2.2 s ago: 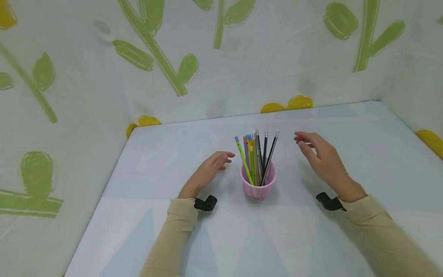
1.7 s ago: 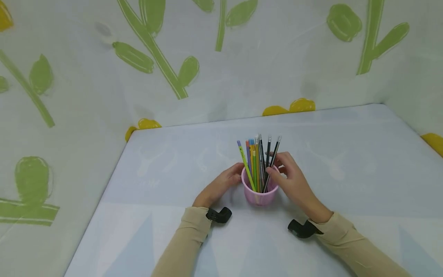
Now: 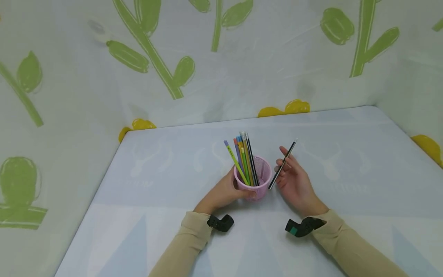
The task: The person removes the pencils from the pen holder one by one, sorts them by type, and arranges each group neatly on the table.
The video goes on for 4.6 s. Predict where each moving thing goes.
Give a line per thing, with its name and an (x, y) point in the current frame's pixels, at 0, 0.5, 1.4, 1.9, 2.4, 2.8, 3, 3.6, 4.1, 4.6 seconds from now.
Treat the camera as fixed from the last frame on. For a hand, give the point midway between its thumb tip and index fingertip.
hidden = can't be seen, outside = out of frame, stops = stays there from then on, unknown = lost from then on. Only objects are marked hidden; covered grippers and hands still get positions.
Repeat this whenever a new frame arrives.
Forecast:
black striped pencil: (282, 165) (285, 164) (273, 164) (270, 165) (273, 170) (272, 171) (272, 155) stops
left hand: (252, 180) (250, 176) (248, 172) (248, 172) (248, 172) (249, 172) (248, 172) (248, 172) (246, 169) (241, 159)
right hand: (283, 153) (284, 151) (273, 158) (268, 161) (270, 165) (270, 164) (272, 161) (268, 158) (258, 166) (259, 165)

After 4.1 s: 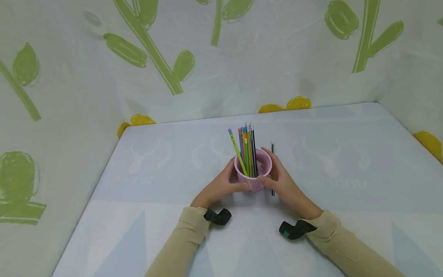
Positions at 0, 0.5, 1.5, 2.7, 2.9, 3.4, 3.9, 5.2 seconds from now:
lime green pencil with purple eraser: (238, 153) (241, 154) (216, 154) (217, 173) stops
black striped pencil: hidden hidden (257, 151) (257, 151) (257, 151) (257, 151) (257, 151) (297, 139)
left hand: (247, 167) (241, 156) (214, 147) (220, 154) (229, 151) (245, 157) (248, 161) (247, 161)
right hand: (259, 163) (259, 162) (259, 162) (259, 162) (259, 162) (260, 162) (261, 154) (298, 126)

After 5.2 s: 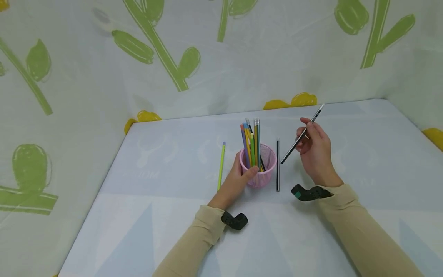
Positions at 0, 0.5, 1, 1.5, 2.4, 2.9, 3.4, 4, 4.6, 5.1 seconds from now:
black striped pencil: (302, 134) (293, 155) (289, 161) (296, 154) stops
purple pencil with orange eraser: (246, 149) (246, 149) (246, 149) (246, 149) (246, 149) (246, 149) (246, 149) (242, 154) (223, 147) (209, 156)
left hand: (252, 156) (252, 156) (252, 157) (252, 157) (253, 156) (252, 155) (250, 151) (245, 153) (221, 141) (210, 143)
right hand: (303, 122) (290, 140) (287, 143) (288, 134) (257, 151) (258, 154) stops

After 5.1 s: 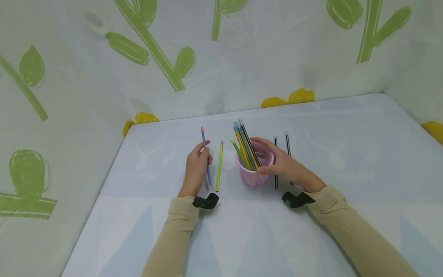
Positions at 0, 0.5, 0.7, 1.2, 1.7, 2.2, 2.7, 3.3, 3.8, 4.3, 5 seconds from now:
purple pencil with orange eraser: (206, 156) (209, 166) (208, 167) (198, 169) stops
black striped pencil: (251, 144) (251, 144) (251, 144) (251, 144) (251, 144) (251, 144) (251, 144) (257, 149) (282, 131) (288, 149) (280, 164)
left hand: (207, 143) (208, 155) (208, 156) (221, 146) (240, 149) (245, 150) stops
right hand: (252, 154) (253, 154) (253, 155) (252, 154) (253, 154) (252, 150) (254, 149) (253, 151) (280, 127) (286, 132) (274, 139)

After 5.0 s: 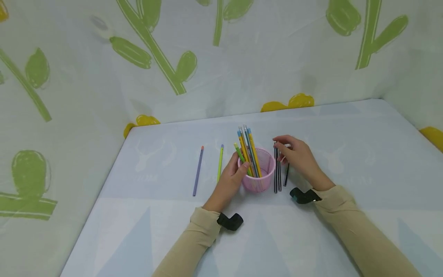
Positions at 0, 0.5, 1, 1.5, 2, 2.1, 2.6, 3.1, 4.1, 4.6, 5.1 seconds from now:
yellow pencil with blue eraser: (255, 152) (255, 152) (252, 156) (262, 149) (281, 141) (279, 142) (291, 138) (284, 150) (284, 156) (281, 156) (277, 148)
right hand: (273, 142) (252, 150) (250, 156) (258, 148) (281, 130) (281, 129) (292, 126) (283, 138) (282, 144) (277, 143) (275, 132)

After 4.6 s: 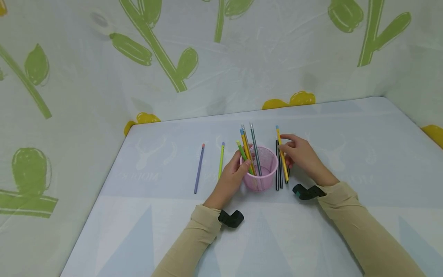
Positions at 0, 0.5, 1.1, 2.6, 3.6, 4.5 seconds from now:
yellow pencil with blue eraser: (282, 154) (279, 146) (270, 141) (243, 153) (206, 149) (216, 166)
left hand: (249, 153) (249, 153) (249, 153) (243, 151) (205, 140) (217, 154)
right hand: (279, 141) (276, 130) (267, 136) (248, 159) (249, 156) (253, 151)

